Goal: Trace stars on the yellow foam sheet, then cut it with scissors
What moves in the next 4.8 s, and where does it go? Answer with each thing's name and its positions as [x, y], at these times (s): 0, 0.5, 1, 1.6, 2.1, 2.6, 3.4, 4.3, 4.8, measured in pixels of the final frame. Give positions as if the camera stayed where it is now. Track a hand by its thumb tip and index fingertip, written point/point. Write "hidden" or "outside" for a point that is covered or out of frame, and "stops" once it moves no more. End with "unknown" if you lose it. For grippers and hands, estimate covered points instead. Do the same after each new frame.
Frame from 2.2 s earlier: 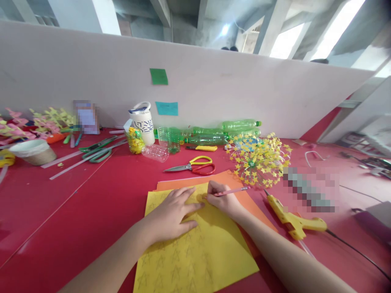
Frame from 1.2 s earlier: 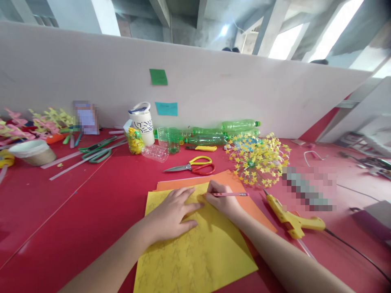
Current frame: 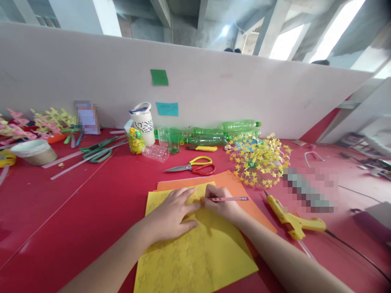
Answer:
pink pencil: [227, 199] [229, 196] [230, 187] [225, 193] [224, 194] [224, 193] [228, 192] [225, 197] [226, 200]
left hand: [197, 223]/[204, 206] [197, 223]/[204, 206] [196, 222]/[203, 202] [193, 217]/[195, 200] stops
right hand: [209, 201]/[210, 202] [209, 200]/[210, 201] [211, 188]/[213, 193] [207, 202]/[209, 202] [207, 203]/[208, 203] [207, 199]/[209, 199] [210, 202]/[212, 202] [206, 202]/[208, 203] [208, 202]/[209, 203]

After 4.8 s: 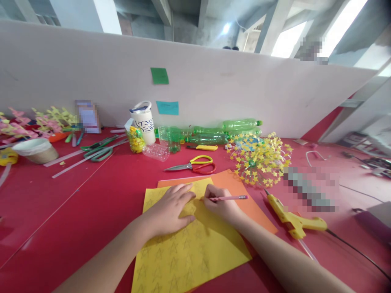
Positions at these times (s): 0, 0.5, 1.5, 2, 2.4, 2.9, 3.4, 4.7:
pink pencil: [227, 199] [229, 196] [233, 193] [228, 195] [227, 197] [227, 196] [227, 197] [227, 201]

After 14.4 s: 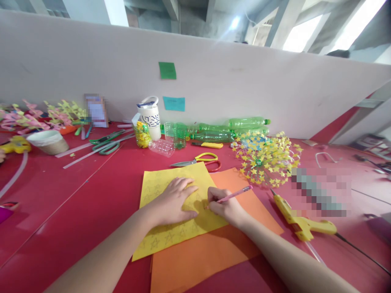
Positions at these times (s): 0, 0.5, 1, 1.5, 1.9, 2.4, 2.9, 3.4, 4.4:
pink pencil: [232, 195] [229, 199] [227, 203] [232, 200] [231, 203] [231, 208] [235, 190] [238, 203] [233, 198]
yellow foam sheet: [180, 203] [180, 203] [180, 203] [180, 203] [180, 203] [180, 203] [181, 202] [182, 201] [185, 189]
right hand: [212, 206]/[215, 206] [208, 206]/[212, 207] [206, 207]/[208, 207] [211, 203]/[214, 204] [210, 204]/[214, 205] [211, 212]/[212, 213] [214, 191]/[214, 195] [218, 186]/[214, 187] [216, 181]/[215, 177]

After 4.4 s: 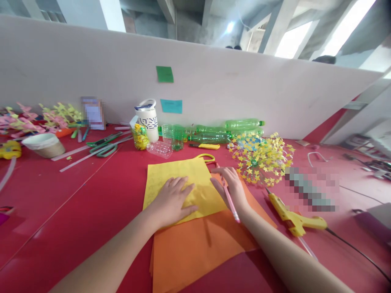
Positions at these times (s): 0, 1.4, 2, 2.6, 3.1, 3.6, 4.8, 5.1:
pink pencil: [229, 197] [228, 195] [229, 195] [230, 194] [229, 198] [227, 201] [229, 206] [228, 207]
right hand: [213, 181]/[212, 177] [207, 199]/[209, 201] [208, 200]/[211, 201] [209, 204]/[215, 203] [207, 205]/[210, 205] [206, 204]/[209, 205] [210, 209]/[211, 210] [210, 210]/[210, 211]

